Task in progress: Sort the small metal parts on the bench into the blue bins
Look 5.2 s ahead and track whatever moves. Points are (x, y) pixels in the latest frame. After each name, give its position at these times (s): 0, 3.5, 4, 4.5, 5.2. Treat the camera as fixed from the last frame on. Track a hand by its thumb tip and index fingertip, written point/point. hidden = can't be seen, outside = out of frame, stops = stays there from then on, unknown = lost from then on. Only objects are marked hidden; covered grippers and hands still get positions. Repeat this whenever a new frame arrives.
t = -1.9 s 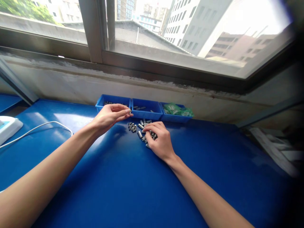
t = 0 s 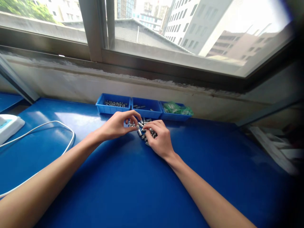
left hand: (138, 128)/(140, 122) (137, 129)/(139, 122) (137, 129)/(138, 121) (136, 131)/(138, 123) (135, 120)/(133, 119)

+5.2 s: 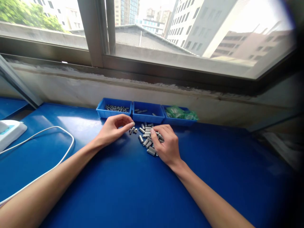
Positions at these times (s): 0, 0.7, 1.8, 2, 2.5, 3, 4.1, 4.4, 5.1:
few small dark screws: (131, 125) (122, 110) hidden hidden hidden hidden hidden hidden hidden
few small dark screws: hidden hidden (133, 120) (132, 115) (121, 109) hidden hidden hidden hidden
few small dark screws: hidden hidden hidden hidden hidden (128, 126) (120, 108) hidden hidden
left hand: (135, 126)/(133, 125) (127, 110)/(125, 106) (136, 122)/(134, 117) (134, 115)/(133, 116) (123, 103)/(120, 101) (128, 127)/(129, 129) (119, 103)/(120, 106) (131, 114)/(131, 113) (126, 121)/(131, 118)
right hand: (153, 130)/(151, 133) (151, 131)/(149, 134) (150, 133)/(148, 134) (150, 133)/(147, 135) (148, 135)/(146, 137) (148, 135)/(146, 139) (146, 136)/(145, 140) (146, 136)/(145, 140) (148, 134)/(146, 138)

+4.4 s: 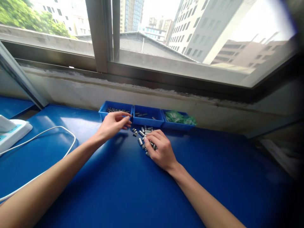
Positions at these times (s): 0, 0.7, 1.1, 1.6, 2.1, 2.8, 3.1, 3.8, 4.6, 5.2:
small dark screw: hidden (129, 131) (130, 132) (131, 119) hidden hidden hidden hidden hidden hidden
left hand: (132, 118)/(132, 118) (127, 125)/(132, 122) (129, 130)/(130, 131) (131, 117)/(133, 116) (128, 119)/(128, 119) (135, 143)/(137, 144) (137, 127)/(134, 128) (135, 129)/(135, 129) (134, 133)/(134, 133) (140, 135)/(136, 130)

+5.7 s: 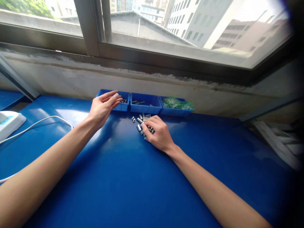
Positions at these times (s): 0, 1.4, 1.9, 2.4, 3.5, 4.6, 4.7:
few small dark screws: hidden (130, 118) (130, 110) (128, 109) hidden hidden hidden
left hand: (120, 94)/(119, 92) (133, 120)/(136, 119) (133, 103)/(131, 112) (132, 103)/(129, 109) (135, 118)/(138, 117) (139, 115)/(132, 120) (138, 109)/(130, 117)

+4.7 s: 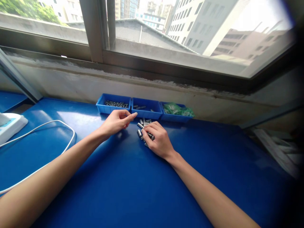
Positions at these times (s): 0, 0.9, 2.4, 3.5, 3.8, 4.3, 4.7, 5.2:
pile of silver metal cylinders: (143, 130) (143, 130) (146, 135) (150, 136) (149, 134) (147, 131) stops
silver metal cylinder: hidden hidden (154, 148) (154, 148) (154, 148) (159, 143) (161, 143) (164, 130)
left hand: (139, 115)/(130, 122) (125, 103)/(122, 96) (133, 125)/(137, 122) (155, 157)/(159, 132) (153, 151)/(155, 138) (152, 144)/(153, 129) (151, 137)/(151, 128) (145, 121)/(145, 119)
right hand: (143, 132)/(142, 136) (143, 131)/(142, 136) (162, 120)/(155, 121) (152, 104)/(154, 107) (160, 124)/(161, 124) (160, 147)/(164, 145) (165, 146)/(163, 143) (164, 135)/(162, 133)

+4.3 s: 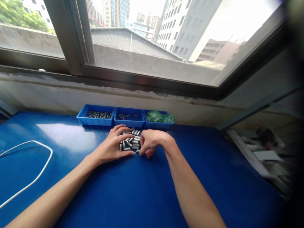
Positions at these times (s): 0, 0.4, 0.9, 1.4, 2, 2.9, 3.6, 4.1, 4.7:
silver metal cylinder: (138, 151) (140, 152) (141, 140) (134, 122) hidden hidden hidden hidden hidden
silver metal cylinder: hidden hidden hidden hidden (135, 147) (133, 149) (134, 124) hidden hidden
left hand: (133, 153)/(135, 137) (133, 146)/(133, 136) (126, 131)/(127, 128) (116, 139)/(122, 135) (116, 141)/(124, 135) (125, 150)/(129, 136) (126, 150)/(130, 134) (121, 137)/(126, 132) (120, 139)/(125, 133)
right hand: (141, 155)/(144, 153) (145, 154)/(144, 151) (142, 145)/(141, 142) (136, 127)/(137, 122) (134, 125)/(137, 126) (138, 152)/(138, 151) (134, 128)/(137, 125) (128, 133)/(130, 133) (126, 149)/(123, 146)

